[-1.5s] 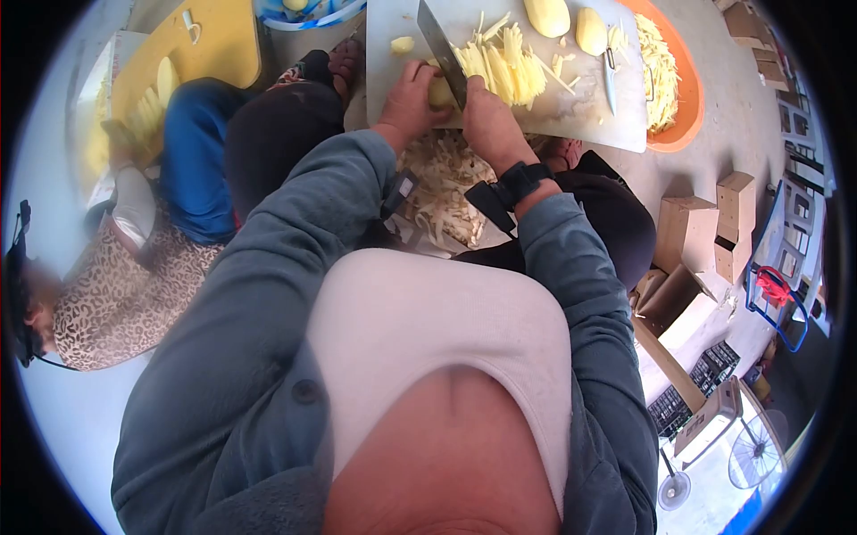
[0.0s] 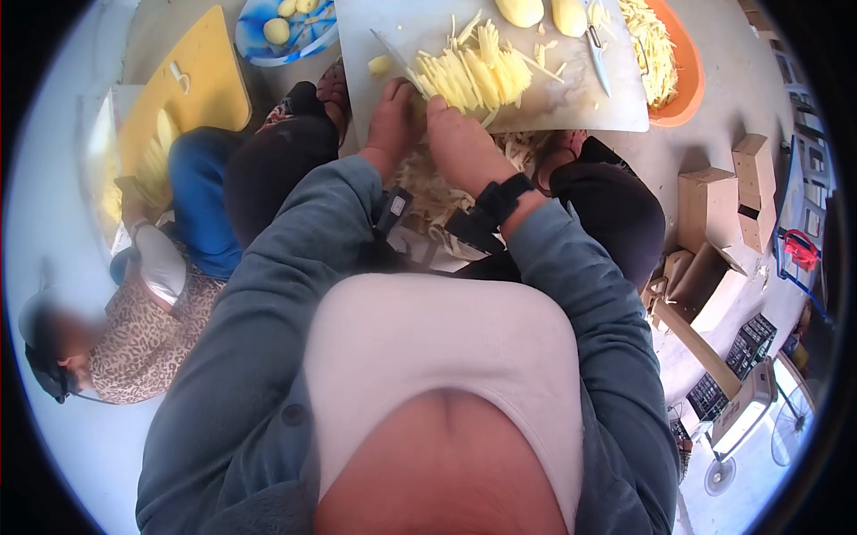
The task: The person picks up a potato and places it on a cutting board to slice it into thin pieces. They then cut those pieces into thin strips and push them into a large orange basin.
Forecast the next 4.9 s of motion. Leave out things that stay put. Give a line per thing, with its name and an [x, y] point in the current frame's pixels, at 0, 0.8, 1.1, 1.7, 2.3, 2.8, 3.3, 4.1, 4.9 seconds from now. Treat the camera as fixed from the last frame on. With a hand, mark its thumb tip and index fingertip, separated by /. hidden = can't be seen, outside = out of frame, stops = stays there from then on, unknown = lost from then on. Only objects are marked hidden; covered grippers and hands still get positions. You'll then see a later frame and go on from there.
right hand: [443, 132]/[441, 117] [456, 127]/[452, 115] [451, 122]/[448, 112] [455, 121]/[451, 109] [445, 127]/[441, 113] [450, 116]/[451, 104] [452, 129]/[449, 115] [448, 120]/[449, 106] [449, 130]/[447, 117]

